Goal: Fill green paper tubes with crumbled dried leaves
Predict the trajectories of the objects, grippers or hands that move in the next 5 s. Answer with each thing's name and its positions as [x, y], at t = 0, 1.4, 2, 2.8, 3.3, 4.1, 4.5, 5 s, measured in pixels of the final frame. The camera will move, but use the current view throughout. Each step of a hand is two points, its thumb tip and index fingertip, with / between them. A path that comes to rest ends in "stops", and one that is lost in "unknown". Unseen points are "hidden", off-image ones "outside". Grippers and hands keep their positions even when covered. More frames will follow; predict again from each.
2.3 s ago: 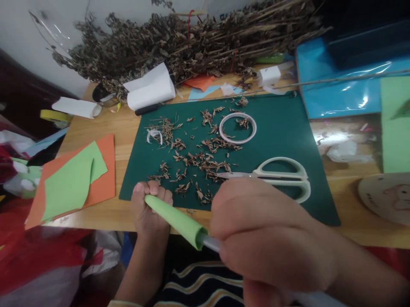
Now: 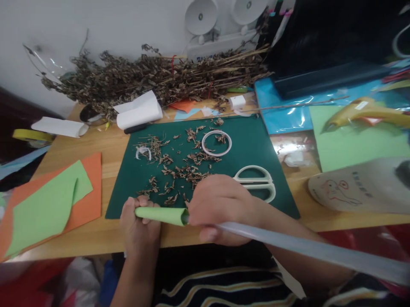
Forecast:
green paper tube: [161, 215] [127, 215] [151, 210] [154, 204] [155, 202] [141, 203] [140, 204] [138, 201]
translucent hot glue stick: [285, 242] [178, 141] stops
pinch of dried leaves: hidden hidden [76, 246] hidden hidden [137, 198] [139, 192] [142, 185]
left hand: [134, 196]/[136, 207] [102, 208]/[103, 219] [135, 197]/[132, 206] [125, 200]/[126, 209] [122, 202]/[125, 210] [110, 205]/[111, 212] [110, 205]/[110, 213] [105, 210]/[108, 217]
right hand: [206, 242]/[192, 226] [191, 206]/[193, 204] [98, 226]/[65, 237] [158, 183]/[160, 180] [167, 191]/[172, 195] [142, 212]/[142, 202] [138, 206]/[142, 207] [145, 194]/[150, 197]

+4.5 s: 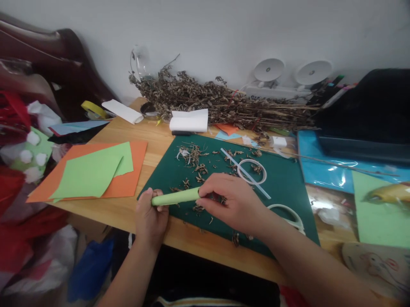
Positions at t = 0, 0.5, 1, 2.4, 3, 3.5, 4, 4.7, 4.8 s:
green paper tube: [176, 198] [176, 195] [181, 198] [173, 192] [172, 191] [172, 193] [175, 194] stops
right hand: [199, 199]/[200, 202] [203, 192]/[206, 196] [209, 190]/[205, 186] [221, 179]/[220, 171] [225, 175]/[221, 174] [248, 299]/[237, 287] [257, 273]/[249, 271] [234, 244]/[240, 232] [236, 242]/[237, 233]

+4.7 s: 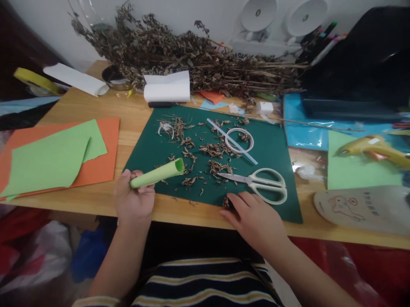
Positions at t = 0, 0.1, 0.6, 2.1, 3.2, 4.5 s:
green paper tube: [158, 174] [160, 174] [161, 176] [165, 173] [169, 179] [168, 179]
pinch of dried leaves: [226, 202] [225, 200] [222, 201] [187, 156] [196, 172] hidden
left hand: [129, 171]/[132, 179] [130, 171]/[132, 178] [131, 171]/[132, 179] [138, 167]/[139, 176] stops
right hand: [224, 210]/[229, 198] [226, 208]/[226, 200] [224, 208]/[222, 199] [191, 160]/[191, 161] [207, 171]/[200, 178] [208, 178]/[197, 177]

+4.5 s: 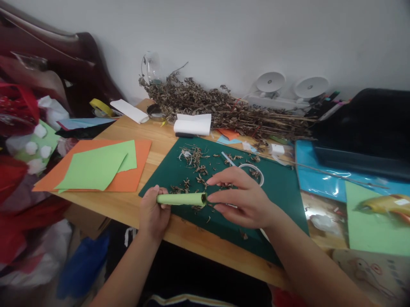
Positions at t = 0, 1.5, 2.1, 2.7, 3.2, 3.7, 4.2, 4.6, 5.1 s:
green paper tube: [182, 200] [174, 194] [172, 196] [180, 195] stops
pinch of dried leaves: hidden hidden [200, 205] [212, 188] [208, 190] [207, 190] [207, 189] [207, 186] hidden
right hand: [218, 205]/[210, 203] [225, 199]/[210, 195] [206, 202]/[204, 205] [215, 187]/[220, 184] [210, 189]/[211, 190] [213, 192]/[206, 189] [211, 188]/[207, 191] [212, 188]/[210, 191] [207, 202]/[203, 193]

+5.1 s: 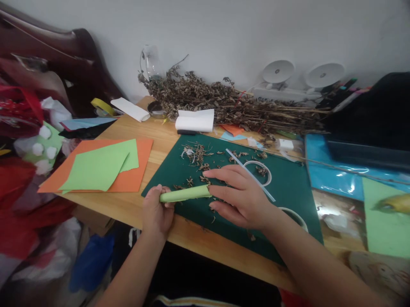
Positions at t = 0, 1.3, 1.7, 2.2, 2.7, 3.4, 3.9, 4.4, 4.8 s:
right hand: [212, 204]/[207, 194] [226, 202]/[218, 194] [220, 198]/[215, 189] [217, 207]/[211, 197] [239, 195]/[225, 188] [225, 195]/[228, 187] [227, 179]/[226, 182] [227, 174]/[228, 170] [218, 179]/[222, 175]

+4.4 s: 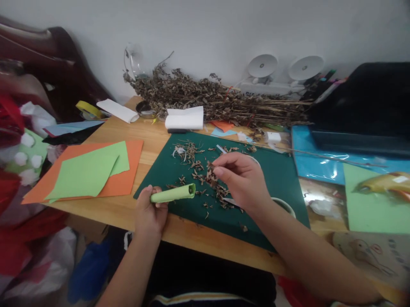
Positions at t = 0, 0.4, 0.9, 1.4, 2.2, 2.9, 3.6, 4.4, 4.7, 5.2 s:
green paper tube: [173, 194] [176, 195] [174, 187] [191, 166] [208, 157] [210, 158] [209, 159] [212, 164] [213, 164] [210, 161]
clump of dried leaves: [211, 175] [201, 179] [197, 181] [225, 160] [239, 160] [239, 162] [238, 161] [242, 168] [243, 168] [239, 164]
left hand: [152, 186]/[152, 194] [156, 185]/[155, 192] [157, 182]/[157, 191] [168, 155]/[167, 161] [187, 143]/[186, 148] [188, 144]/[187, 149] [189, 145]/[187, 149] [193, 147]/[190, 151] stops
right hand: [213, 169]/[214, 166] [205, 175]/[209, 171] [205, 177]/[202, 177] [227, 155]/[225, 154] [245, 162]/[237, 154] [240, 161]/[241, 156] [241, 163]/[237, 159] [245, 167]/[243, 169] [245, 167]/[242, 169] [242, 169]/[237, 163]

